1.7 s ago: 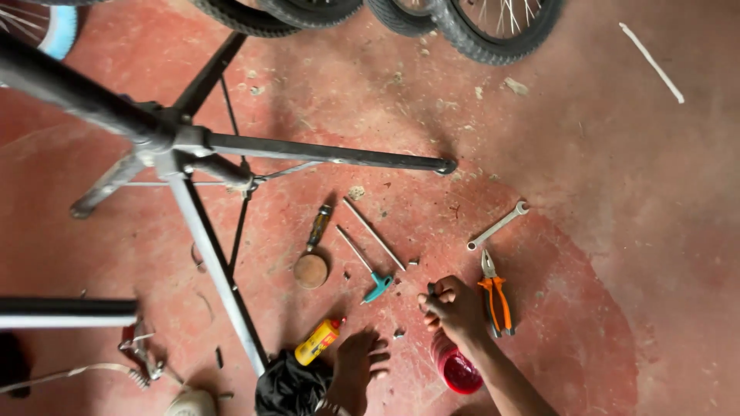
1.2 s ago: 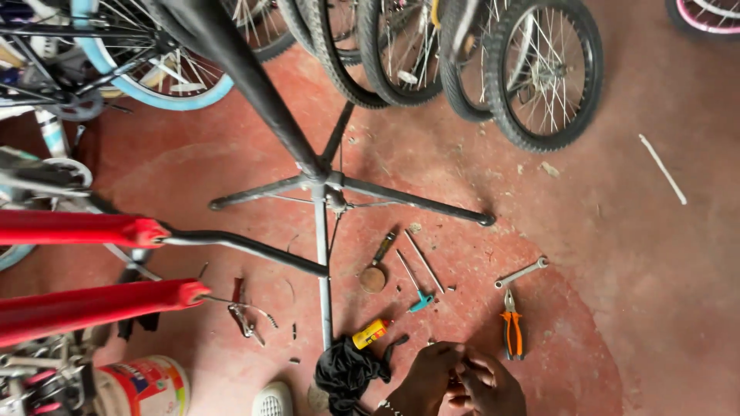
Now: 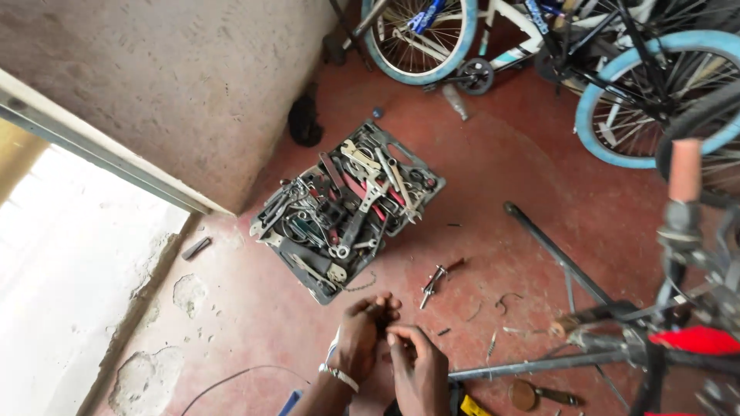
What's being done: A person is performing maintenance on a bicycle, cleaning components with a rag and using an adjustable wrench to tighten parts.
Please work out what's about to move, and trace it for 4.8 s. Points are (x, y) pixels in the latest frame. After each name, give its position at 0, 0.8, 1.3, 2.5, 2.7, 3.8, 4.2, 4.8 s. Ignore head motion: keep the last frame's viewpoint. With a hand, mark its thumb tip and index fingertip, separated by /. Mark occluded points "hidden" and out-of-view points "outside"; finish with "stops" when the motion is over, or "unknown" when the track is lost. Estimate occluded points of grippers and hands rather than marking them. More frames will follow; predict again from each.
adjustable wrench with black handle: (358, 220) (359, 192) (365, 179) hidden hidden hidden hidden hidden
left hand: (384, 300)/(389, 297) (357, 207)/(363, 208) (360, 189)/(371, 191) unknown
right hand: (396, 335)/(389, 330) (349, 196)/(362, 201) (374, 176)/(363, 183) unknown

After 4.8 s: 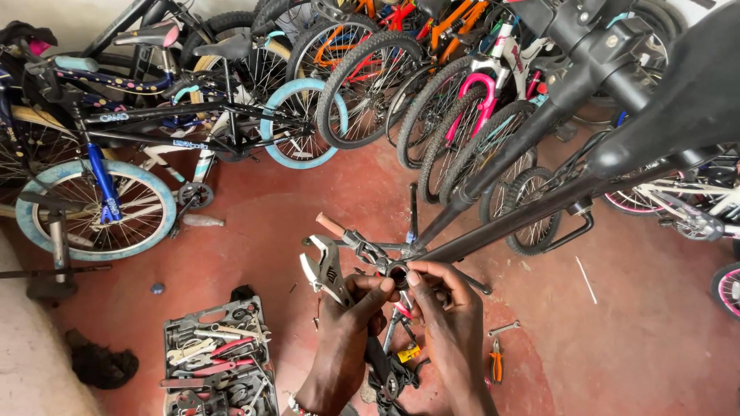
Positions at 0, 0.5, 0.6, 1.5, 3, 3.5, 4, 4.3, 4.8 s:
adjustable wrench with black handle: (347, 310) (349, 302) (351, 303) (363, 310) (372, 344) (372, 339) stops
handlebar with pink grip: (360, 243) (360, 243) (360, 243) (360, 243) (346, 249) (348, 247) stops
left hand: (392, 281)/(391, 289) (386, 269)/(383, 281) (384, 270)/(386, 272) (369, 272)/(382, 273) (384, 290)/(384, 312) (384, 291)/(382, 314) (384, 285)/(379, 311) (383, 287)/(385, 301) (383, 286)/(385, 302)
right hand: (411, 276)/(406, 268) (410, 274)/(405, 264) (409, 273)/(405, 264) (455, 263)/(433, 262) (397, 297)/(371, 284) (402, 302)/(372, 288) (381, 306)/(368, 276) (388, 302)/(366, 285) (379, 303)/(382, 279)

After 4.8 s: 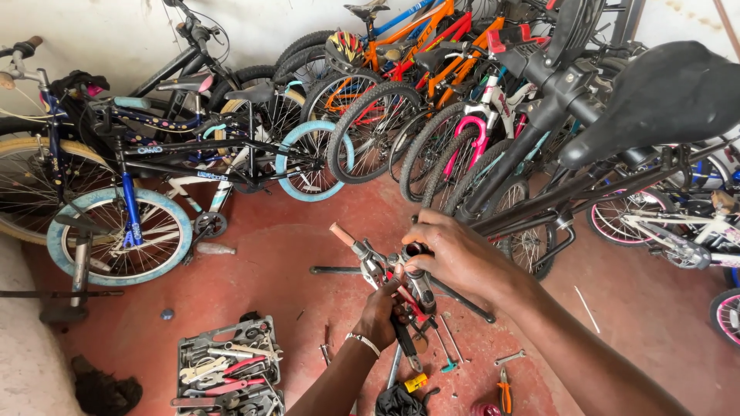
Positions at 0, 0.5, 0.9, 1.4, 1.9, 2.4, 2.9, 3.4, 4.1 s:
right hand: (406, 266)/(407, 249) (403, 261)/(422, 247) (402, 272)/(429, 255) (413, 276)/(424, 251) (414, 277)/(415, 239) (415, 268)/(416, 245) (404, 275)/(425, 244) (411, 274)/(402, 234) (401, 268)/(412, 239)

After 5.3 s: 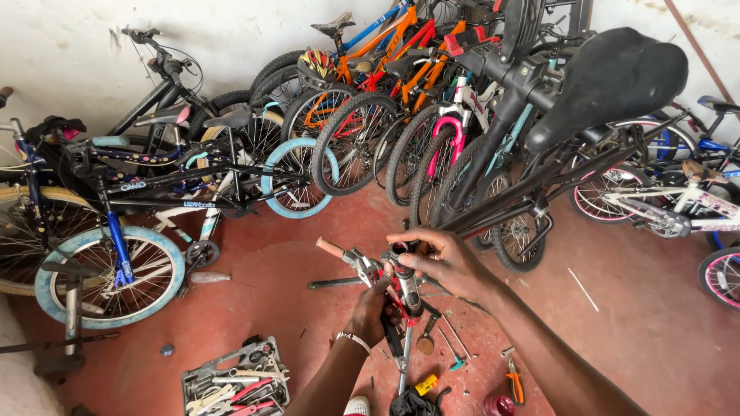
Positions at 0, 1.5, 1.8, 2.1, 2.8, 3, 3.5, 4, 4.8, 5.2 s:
adjustable wrench with black handle: (384, 312) (388, 317) (384, 317) (359, 305) (441, 305) (456, 298) (459, 292) (469, 266) (402, 295) (423, 301)
red bicycle fork: (401, 304) (408, 307) (406, 306) (405, 293) (405, 293) (405, 293) (406, 285) (411, 295) (423, 292) (404, 291)
left hand: (392, 267)/(390, 295) (394, 278)/(394, 298) (392, 278)/(393, 295) (367, 265)/(372, 282) (350, 265)/(385, 283) (369, 263)/(388, 287) (384, 242)/(392, 272) (392, 259)/(392, 275) (417, 257)/(418, 255) (394, 255)/(402, 260)
right hand: (400, 259)/(390, 242) (399, 270)/(404, 249) (392, 265)/(398, 250) (417, 251)/(414, 245) (434, 303)/(437, 326) (448, 294)/(459, 323) (445, 287)/(461, 312) (449, 266)/(475, 286) (399, 284)/(392, 322) (414, 298)/(403, 317)

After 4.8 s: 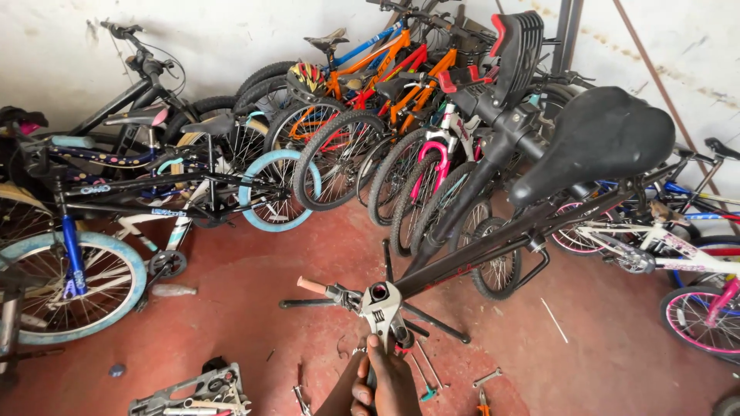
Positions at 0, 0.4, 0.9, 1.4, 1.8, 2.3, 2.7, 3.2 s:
adjustable wrench with black handle: (377, 344) (398, 355) (439, 335) (439, 298) (436, 314) (407, 345) (423, 348) (433, 348)
handlebar with pink grip: (339, 295) (336, 286) (340, 275) (345, 283) (335, 288) (333, 296) (332, 297) (328, 286)
red bicycle fork: (399, 339) (379, 341) (369, 344) (380, 346) (382, 338) (383, 339) (384, 339) (389, 341)
left hand: (395, 292)/(396, 289) (371, 290)/(379, 296) (369, 283)/(370, 298) (375, 288)/(380, 311) (365, 283)/(378, 296) (364, 286)/(377, 305) (367, 293)/(370, 305) (362, 295)/(367, 305)
right hand: (374, 332)/(364, 375) (389, 352)/(376, 372) (417, 307)/(420, 345) (412, 292)/(433, 320) (412, 299)/(429, 327) (403, 317)/(397, 357) (404, 319)/(405, 351) (418, 315)/(411, 346)

